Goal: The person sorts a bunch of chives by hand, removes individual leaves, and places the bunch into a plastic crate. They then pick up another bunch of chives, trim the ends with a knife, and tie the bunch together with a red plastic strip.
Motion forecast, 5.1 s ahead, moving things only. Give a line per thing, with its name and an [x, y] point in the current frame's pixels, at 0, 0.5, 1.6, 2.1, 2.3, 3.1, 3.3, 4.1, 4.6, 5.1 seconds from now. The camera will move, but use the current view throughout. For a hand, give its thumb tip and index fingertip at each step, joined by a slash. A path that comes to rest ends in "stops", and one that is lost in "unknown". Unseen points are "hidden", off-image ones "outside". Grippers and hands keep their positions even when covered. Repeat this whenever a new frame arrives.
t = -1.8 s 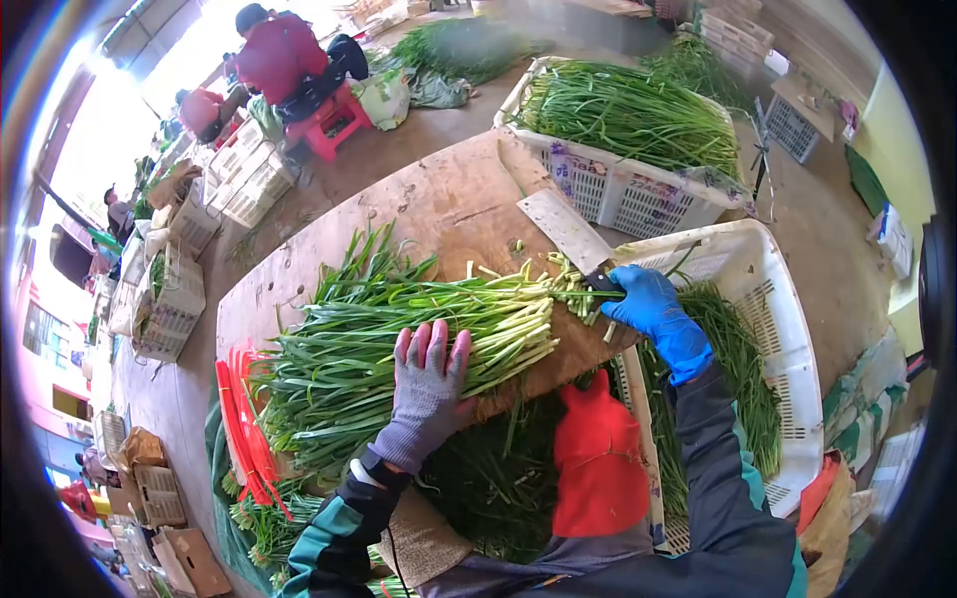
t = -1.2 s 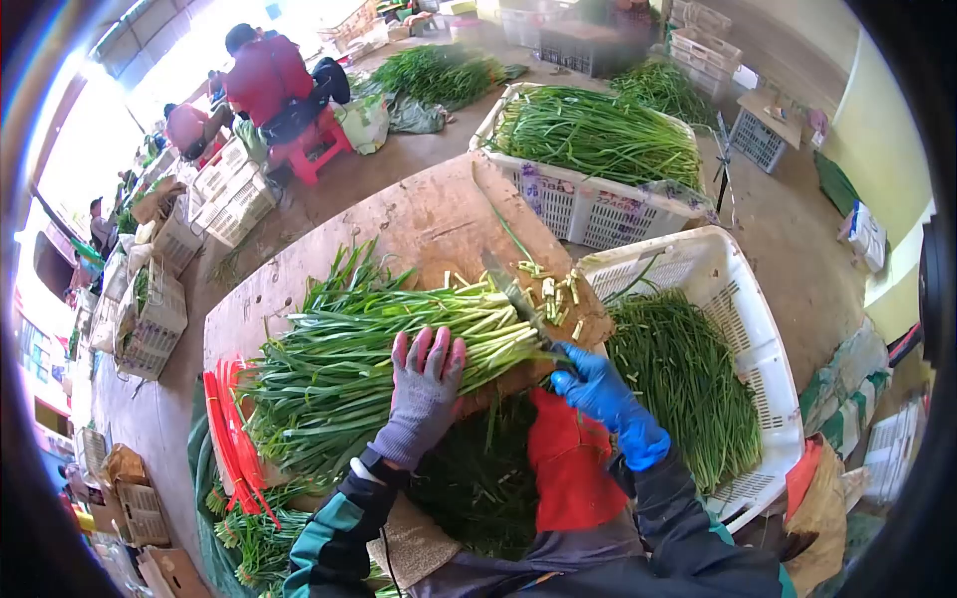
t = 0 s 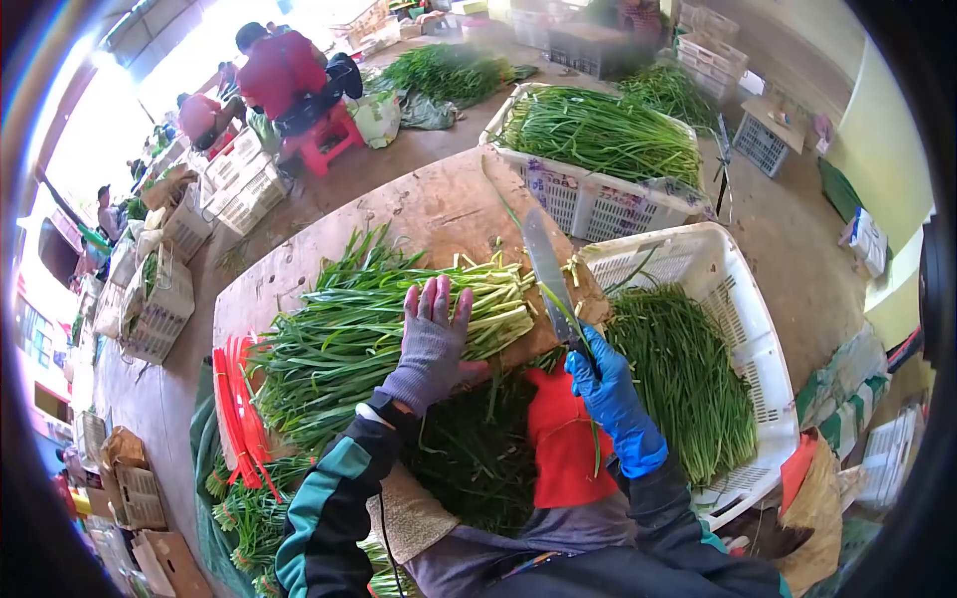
cleaver with black handle: [555, 292] [509, 328] [505, 325] [489, 295] [489, 292] [543, 311] [543, 299] [496, 289] [480, 270] [515, 227]
large loose bunch of chives: [384, 335] [379, 332] [378, 332] [365, 333] [364, 331] [366, 328] [376, 312] [375, 324] [372, 326] [377, 331]
pile of cut chive ends: [570, 278] [570, 278] [570, 278] [570, 278] [570, 278] [564, 280] [557, 279] [557, 279] [557, 279] [518, 266]
left hand: [486, 364]/[465, 289] [483, 346]/[457, 278] [480, 346]/[458, 285] [473, 337]/[455, 281] [471, 334]/[451, 278] [478, 339]/[459, 262] [478, 324]/[459, 239] [476, 314]/[446, 272] [477, 316]/[450, 273] [482, 340]/[463, 278]
right hand: [570, 361]/[571, 330] [528, 394]/[536, 358] [517, 376]/[525, 353] [504, 348]/[515, 336] [512, 349]/[523, 339] [568, 373]/[576, 369] [562, 369]/[567, 362] [524, 336]/[535, 331] [504, 301]/[513, 295] [540, 262]/[540, 238]

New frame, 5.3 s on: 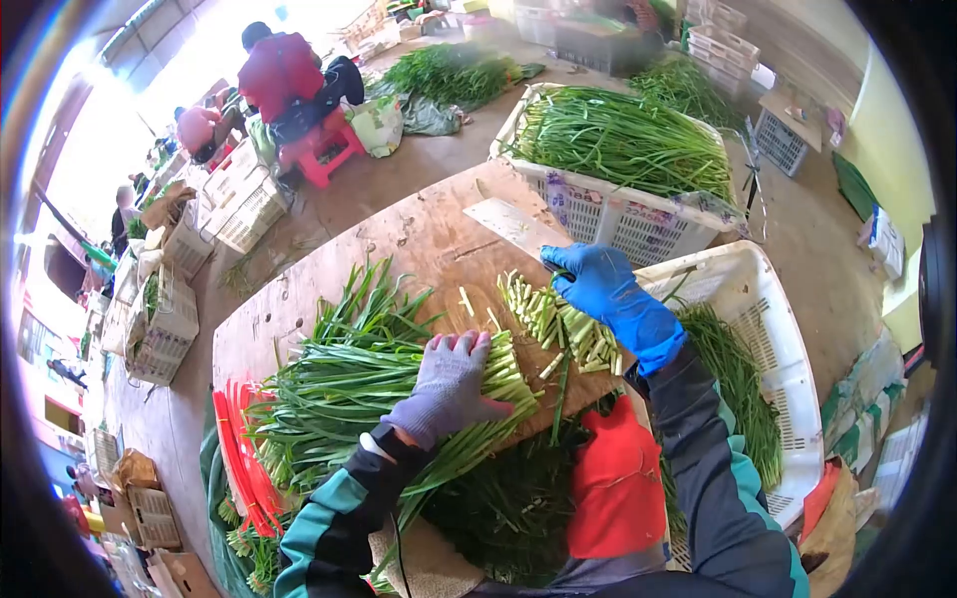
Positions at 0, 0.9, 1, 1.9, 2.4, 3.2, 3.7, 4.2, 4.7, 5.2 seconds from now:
cleaver with black handle: [526, 235] [545, 257] stops
large loose bunch of chives: [386, 396] [399, 395] [399, 395] [354, 446] [325, 479] [261, 471] [465, 359] [461, 372] [465, 405] [465, 405]
small handful of chives: hidden hidden hidden hidden hidden hidden hidden hidden [419, 367] [435, 347]
pile of cut chive ends: [556, 323] [573, 325] [572, 337] [533, 435] hidden hidden hidden hidden hidden hidden
left hand: [507, 408]/[483, 332] [544, 296]/[519, 283] [570, 311]/[553, 298] [515, 492]/[505, 471] [442, 470]/[472, 443] [489, 499]/[465, 441] [463, 383]/[493, 370] [515, 421]/[494, 400] [454, 438]/[453, 414] [479, 422]/[474, 407]
right hand: [558, 275]/[548, 254] [600, 314]/[599, 294] [589, 327]/[583, 300] [458, 353]/[462, 315] [447, 429]/[455, 417] [497, 461]/[485, 413] [542, 404]/[555, 348] [526, 415]/[551, 341] [559, 389]/[570, 354] [495, 448]/[496, 440]

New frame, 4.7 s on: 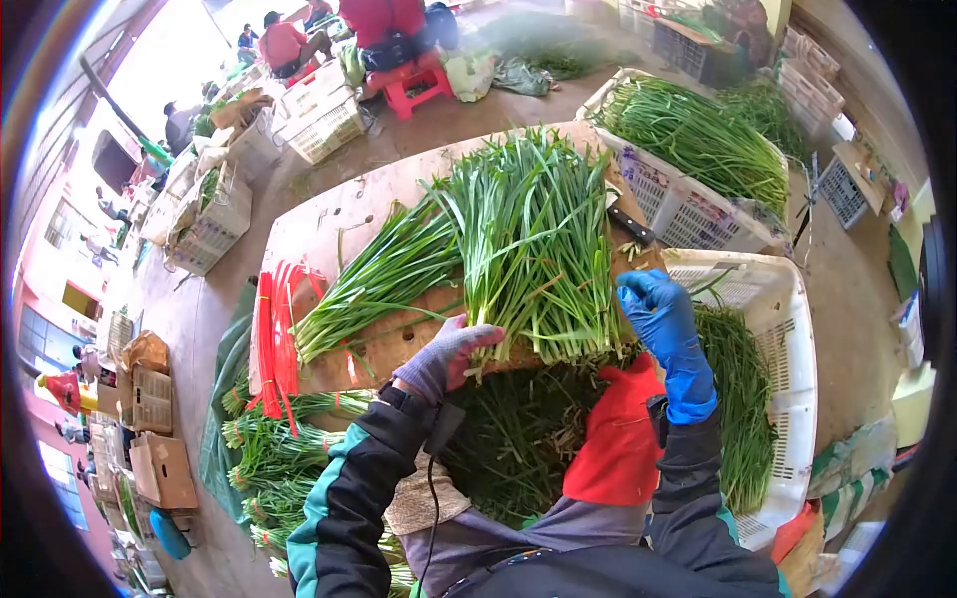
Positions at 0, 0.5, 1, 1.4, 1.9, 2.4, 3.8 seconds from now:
small handful of chives: [486, 262] [503, 250] [460, 237] [344, 188] [514, 285] [501, 323] [425, 201]
left hand: [501, 332]/[502, 315] [525, 325]/[522, 315] [446, 315]/[453, 298] [383, 355]/[383, 329] [537, 441]/[502, 389] [420, 499]/[418, 453] [472, 279]/[456, 224]
right hand: [606, 303]/[620, 279] [531, 355]/[534, 351] [540, 340]/[531, 328] [521, 350]/[525, 322] [475, 439]/[492, 402] [512, 448]/[515, 421] [429, 302]/[412, 268]

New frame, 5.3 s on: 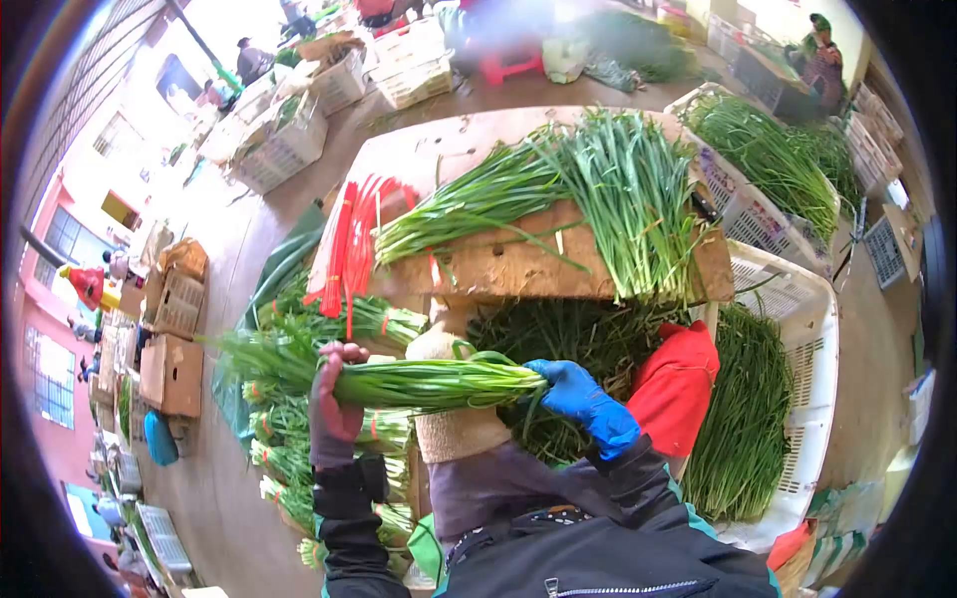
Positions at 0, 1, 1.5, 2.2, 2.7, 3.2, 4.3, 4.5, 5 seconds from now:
small handful of chives: [396, 381] [405, 419] [408, 416] [411, 414] [416, 410] [429, 408] [422, 409] stops
single chive leaf: hidden [517, 432] [545, 323] hidden hidden hidden hidden hidden hidden
single chive leaf: hidden hidden hidden [499, 367] [502, 366] [550, 358] hidden hidden hidden
single chive leaf: hidden hidden hidden hidden hidden hidden [506, 371] [552, 356] hidden
left hand: [336, 357]/[341, 349] [353, 440]/[344, 425] [356, 433]/[351, 420] [357, 422]/[353, 407] [360, 419]/[359, 406] [362, 417]/[364, 402] [362, 423]/[358, 404] [357, 427]/[352, 409] [366, 439]/[359, 421]
right hand: [530, 392]/[517, 372] [521, 384]/[533, 320] [586, 326]/[581, 325] [485, 368]/[479, 356] [517, 367]/[514, 327] [573, 353]/[567, 344] [522, 368]/[518, 361] [613, 338]/[615, 334] [504, 399]/[504, 389]

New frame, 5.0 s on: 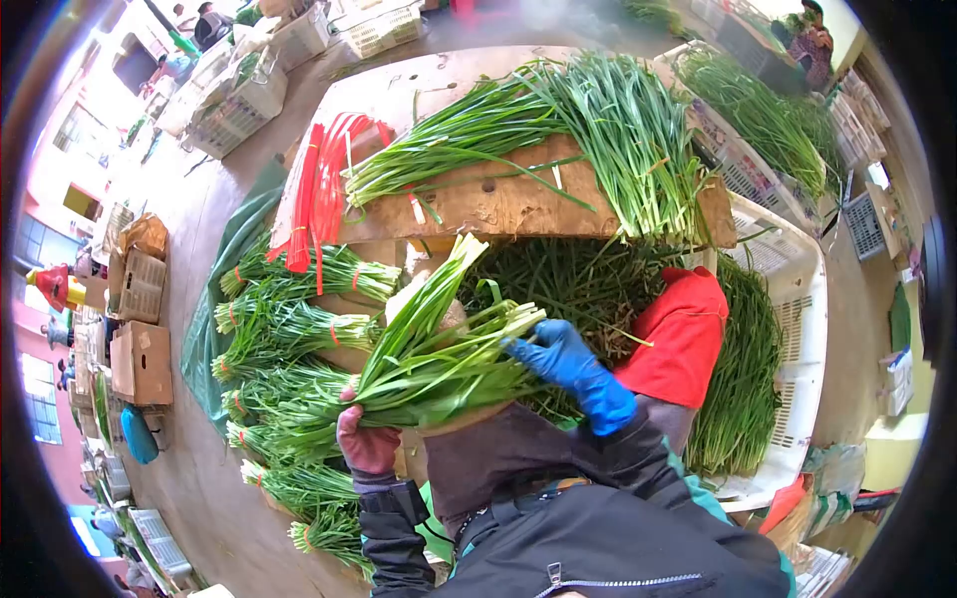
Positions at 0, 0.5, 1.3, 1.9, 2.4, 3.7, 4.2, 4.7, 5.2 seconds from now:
small handful of chives: [416, 374] [416, 379] [415, 379] [408, 378] [412, 378] [396, 381] [408, 381] stops
single chive stalk: hidden hidden hidden [465, 306] [477, 308] [550, 305] [597, 295] [610, 278] [659, 260]
left hand: [352, 413]/[342, 391] [352, 391]/[348, 374] [351, 391]/[348, 373] [352, 391]/[347, 372] [356, 389]/[353, 370] [347, 396]/[342, 376] [349, 399]/[343, 378] [351, 396]/[347, 378] [354, 397]/[351, 373]
right hand: [513, 352]/[509, 341] [574, 354]/[573, 358] [526, 358]/[516, 351] [504, 297]/[503, 285] [535, 286]/[531, 270] [622, 237]/[613, 249] [689, 237]/[681, 239] [660, 249]/[656, 251] [698, 267]/[701, 268]

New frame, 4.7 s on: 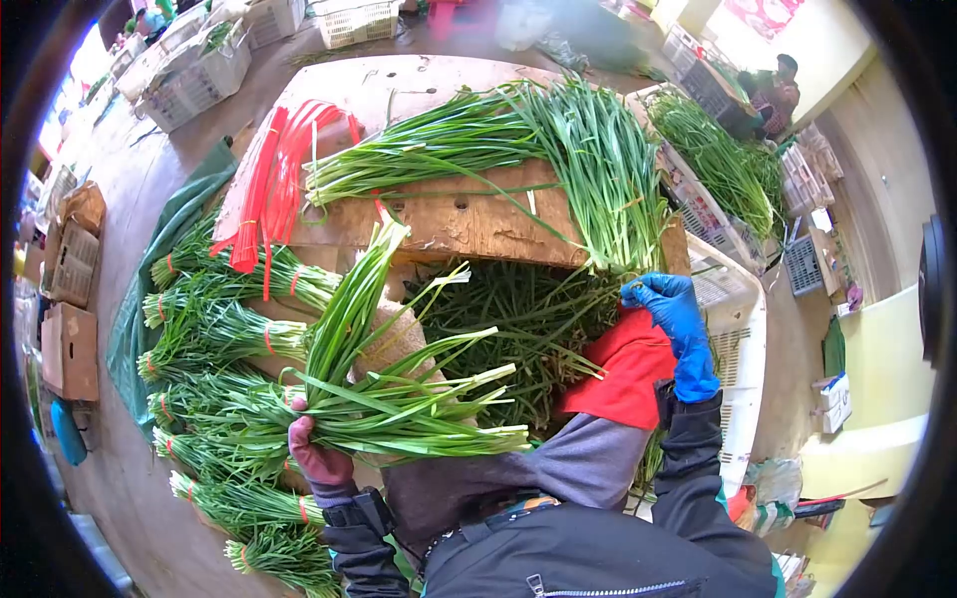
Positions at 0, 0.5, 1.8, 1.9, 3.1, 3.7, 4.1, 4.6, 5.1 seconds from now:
small handful of chives: [368, 407] [368, 404] [379, 396] [373, 400] [376, 399] [365, 405] [366, 411] [374, 415] [387, 418]
single chive stalk: [576, 306] [617, 292] [629, 293] [651, 291] [496, 180] stops
thin chive stalk: hidden hidden hidden hidden hidden [462, 306] [615, 310] hidden hidden
left hand: [306, 421]/[300, 400] [307, 420]/[303, 394] [314, 417]/[306, 390] [313, 421]/[306, 392] [322, 421]/[315, 398] [304, 421]/[300, 397] [303, 420]/[301, 398] [310, 430]/[308, 403] [329, 438]/[325, 417]
right hand: [636, 284]/[630, 286] [659, 301]/[661, 302] [709, 265]/[715, 274] [718, 263]/[725, 271] [474, 243]/[472, 226] [544, 275]/[538, 282] [668, 319]/[665, 297] [485, 402]/[479, 352] [576, 360]/[567, 351]

